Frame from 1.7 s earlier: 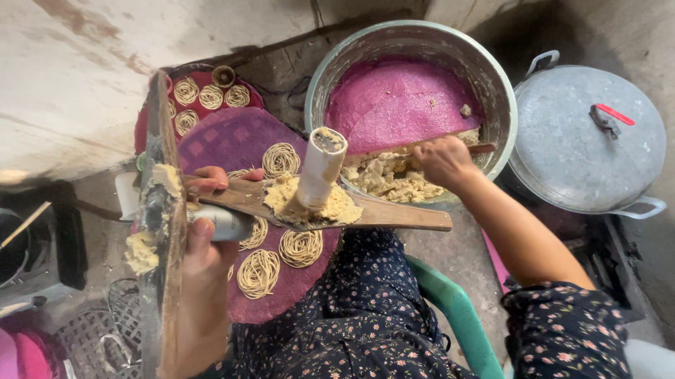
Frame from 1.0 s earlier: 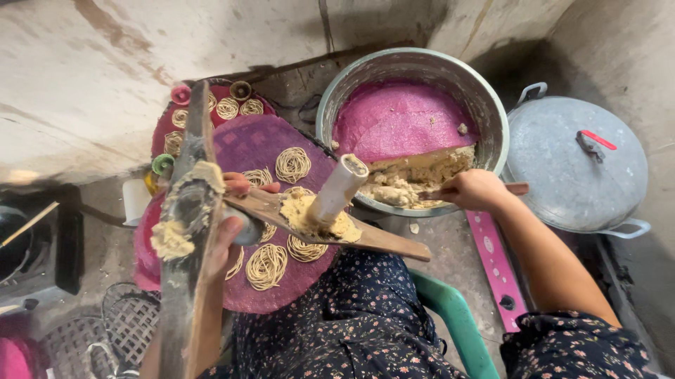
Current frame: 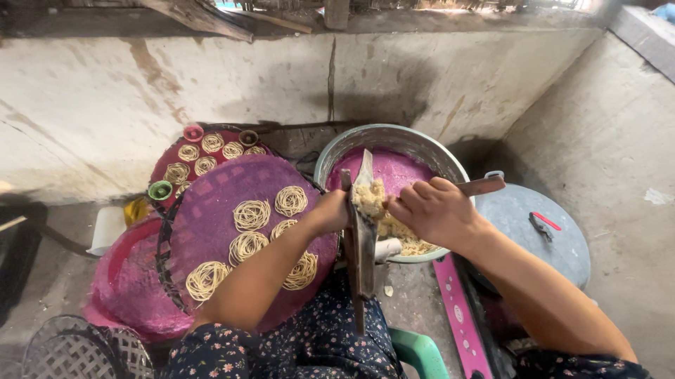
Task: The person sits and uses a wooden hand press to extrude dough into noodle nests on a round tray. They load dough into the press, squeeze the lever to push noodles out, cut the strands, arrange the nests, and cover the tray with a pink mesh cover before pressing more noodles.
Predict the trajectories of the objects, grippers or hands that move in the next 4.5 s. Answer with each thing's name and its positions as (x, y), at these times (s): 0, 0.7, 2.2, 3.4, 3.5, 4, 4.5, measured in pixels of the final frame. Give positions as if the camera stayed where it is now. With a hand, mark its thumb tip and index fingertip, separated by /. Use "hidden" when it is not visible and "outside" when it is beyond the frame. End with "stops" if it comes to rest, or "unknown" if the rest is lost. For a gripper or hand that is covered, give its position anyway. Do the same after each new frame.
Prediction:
wooden press handle with metal barrel: (365, 216) (363, 211) (378, 212) (378, 194) (382, 190) (390, 197) (310, 189)
wooden press handle with white plunger: (355, 253) (358, 250) (362, 243) (382, 239) (384, 239) (382, 240) (362, 255)
wooden dough spatula: (443, 193) (469, 170) (480, 182) (439, 198) (441, 211) (441, 217) (441, 242)
left hand: (359, 212)/(357, 206) (356, 213)/(350, 207) (369, 212)/(364, 205) (368, 197)/(366, 192) (372, 195)/(358, 179) (378, 206)/(373, 201) (341, 195)/(346, 184)
right hand: (399, 206)/(392, 199) (453, 182)/(456, 172) (454, 192)/(468, 191) (432, 202)/(442, 195) (422, 207)/(431, 200) (427, 214)/(438, 209) (436, 238)/(445, 226)

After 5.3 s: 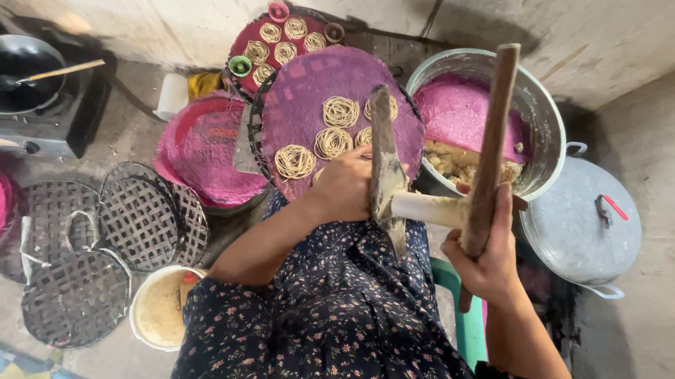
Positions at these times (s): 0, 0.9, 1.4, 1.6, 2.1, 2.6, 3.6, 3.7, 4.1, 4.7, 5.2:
wooden press handle with metal barrel: (385, 184) (222, 231) (286, 193) (304, 181) (342, 159) (367, 146) (346, 151) (340, 143) (331, 161) (353, 156) (371, 139)
wooden press handle with white plunger: (480, 195) (161, 234) (235, 190) (274, 183) (375, 147) (408, 111) (384, 141) (384, 136) (375, 158) (396, 161) (411, 147)
round tray with purple mesh liner: (335, 124) (335, 124) (348, 139) (350, 147) stops
left hand: (388, 204)/(408, 175) (184, 245)/(201, 214) (250, 208)/(245, 162) (287, 205)/(278, 157) (343, 183)/(334, 167) (319, 56)/outside (232, 49)/(283, 15) (225, 37)/outside (221, 66)/(274, 38) (350, 154)/(356, 170) (332, 187)/(334, 173)
right hand: (444, 241)/(509, 182) (425, 209)/(410, 201) (439, 177)/(426, 170) (450, 146)/(438, 143) (409, 219)/(372, 189) (470, 157)/(401, 174) (447, 197)/(434, 192) (445, 190)/(434, 182) (434, 215)/(419, 201) (436, 220)/(427, 203) (439, 208)/(432, 204)

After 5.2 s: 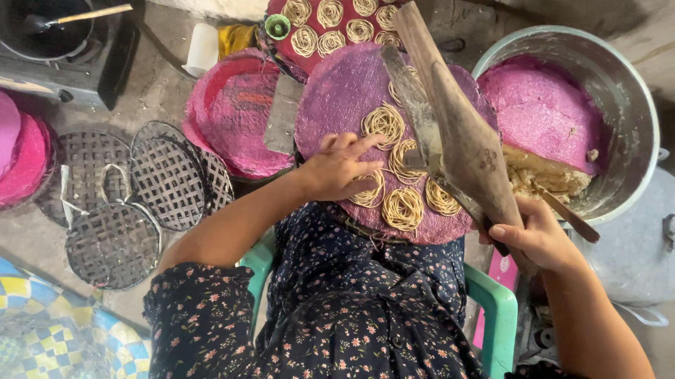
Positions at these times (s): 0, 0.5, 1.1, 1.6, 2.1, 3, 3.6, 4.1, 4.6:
wooden press handle with metal barrel: (424, 137) (357, 139) (353, 113) (343, 109) (330, 129) (383, 103) (370, 63) (354, 58) (358, 68)
wooden press handle with white plunger: (471, 153) (399, 126) (387, 102) (384, 103) (373, 127) (422, 98) (400, 47) (384, 47) (376, 36)
left hand: (372, 189)/(375, 170) outside outside outside (194, 20)/outside (356, 130)/(356, 135) outside outside outside
right hand: (494, 232)/(483, 220) (472, 189)/(440, 201) (441, 136)/(440, 152) (448, 143)/(446, 135) (436, 169)/(428, 156) (461, 151)/(450, 141) (454, 82)/(440, 116) (437, 80)/(437, 88) (440, 80)/(440, 71)

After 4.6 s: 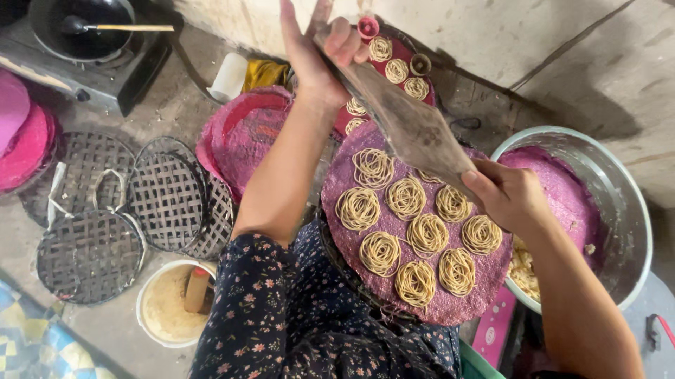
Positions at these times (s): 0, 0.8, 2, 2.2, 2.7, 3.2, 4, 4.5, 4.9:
wooden press handle with metal barrel: (389, 146) (392, 159) (629, 243) outside outside (596, 372) (487, 314) (474, 281) (498, 250)
wooden press handle with white plunger: (417, 128) (421, 154) (672, 253) outside outside outside outside (611, 332) (586, 293)
wooden dough spatula: (577, 318) (577, 318) (577, 318) (577, 318) (577, 318) (577, 318) (577, 318) (564, 308) (557, 303)
left hand: (279, 2)/outside (382, 84)/(394, 97) (467, 122)/(479, 136) (563, 217)/(582, 211) (594, 307)/(651, 257) (573, 358)/(567, 342) (492, 319)/(492, 302) (516, 310)/(535, 283) (533, 277)/(546, 247)
right hand: (468, 176)/(467, 165) (465, 204)/(460, 195) (670, 327)/(610, 308) outside/(669, 364) outside/(632, 369) (650, 375)/outside outside (564, 308)/(575, 294) (547, 287)/(550, 291)

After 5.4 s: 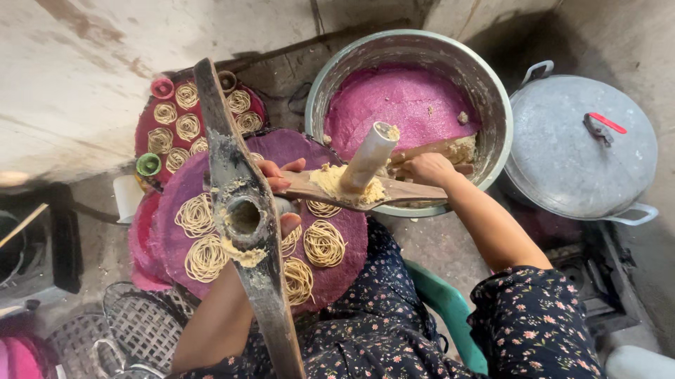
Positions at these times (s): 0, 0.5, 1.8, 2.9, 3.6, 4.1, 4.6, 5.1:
wooden press handle with metal barrel: (244, 216) (238, 231) (343, 188) (391, 143) (402, 147) (396, 150) (382, 141) (370, 131)
wooden press handle with white plunger: (353, 187) (356, 206) (382, 226) (395, 191) (395, 192) (389, 194) (384, 193) (398, 190)
wooden dough spatula: (438, 168) (459, 180) (478, 157) (544, 75) (508, 92) (533, 94) (531, 107) (503, 119)
left hand: (300, 223)/(284, 188) (295, 236)/(284, 200) (362, 208)/(353, 183) (376, 150)/(378, 148) (374, 147)/(373, 140) (385, 153)/(378, 148) (364, 142)/(367, 142) (370, 127)/(371, 130)
right hand: (398, 176)/(404, 173) (424, 193)/(424, 189) (490, 170)/(485, 167) (499, 99)/(514, 88) (467, 124)/(467, 115) (490, 122)/(500, 110) (497, 123)/(508, 111) (491, 128)/(498, 107)

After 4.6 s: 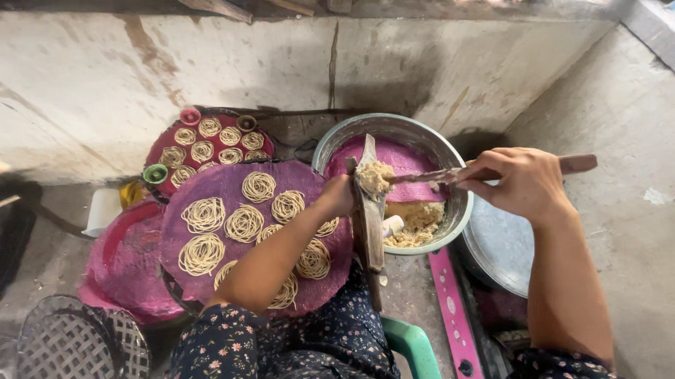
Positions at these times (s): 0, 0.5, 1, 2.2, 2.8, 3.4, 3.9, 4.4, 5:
wooden press handle with metal barrel: (370, 195) (362, 184) (389, 213) (374, 199) (378, 198) (378, 192) (393, 189) (337, 167) (326, 233)
wooden press handle with white plunger: (365, 240) (378, 238) (375, 246) (364, 238) (377, 241) (377, 234) (378, 229) (384, 227) (402, 223)
wooden dough spatula: (485, 172) (467, 182) (467, 174) (469, 180) (429, 219) (433, 224) (434, 225) hidden hidden
left hand: (355, 192)/(357, 194) (363, 180)/(363, 184) (379, 211)/(373, 205) (357, 200)/(357, 196) (370, 197)/(368, 193) (367, 188)/(363, 195) (378, 188)/(374, 193) (364, 185)/(373, 173) (321, 244)/(316, 219)
right hand: (463, 180)/(471, 172) (458, 188)/(464, 173) (417, 200)/(424, 191) (442, 192)/(445, 183) (431, 220)/(432, 223) (421, 223)/(429, 219) (423, 222)/(431, 220) (436, 224)/(419, 215) (403, 253)/(415, 195)

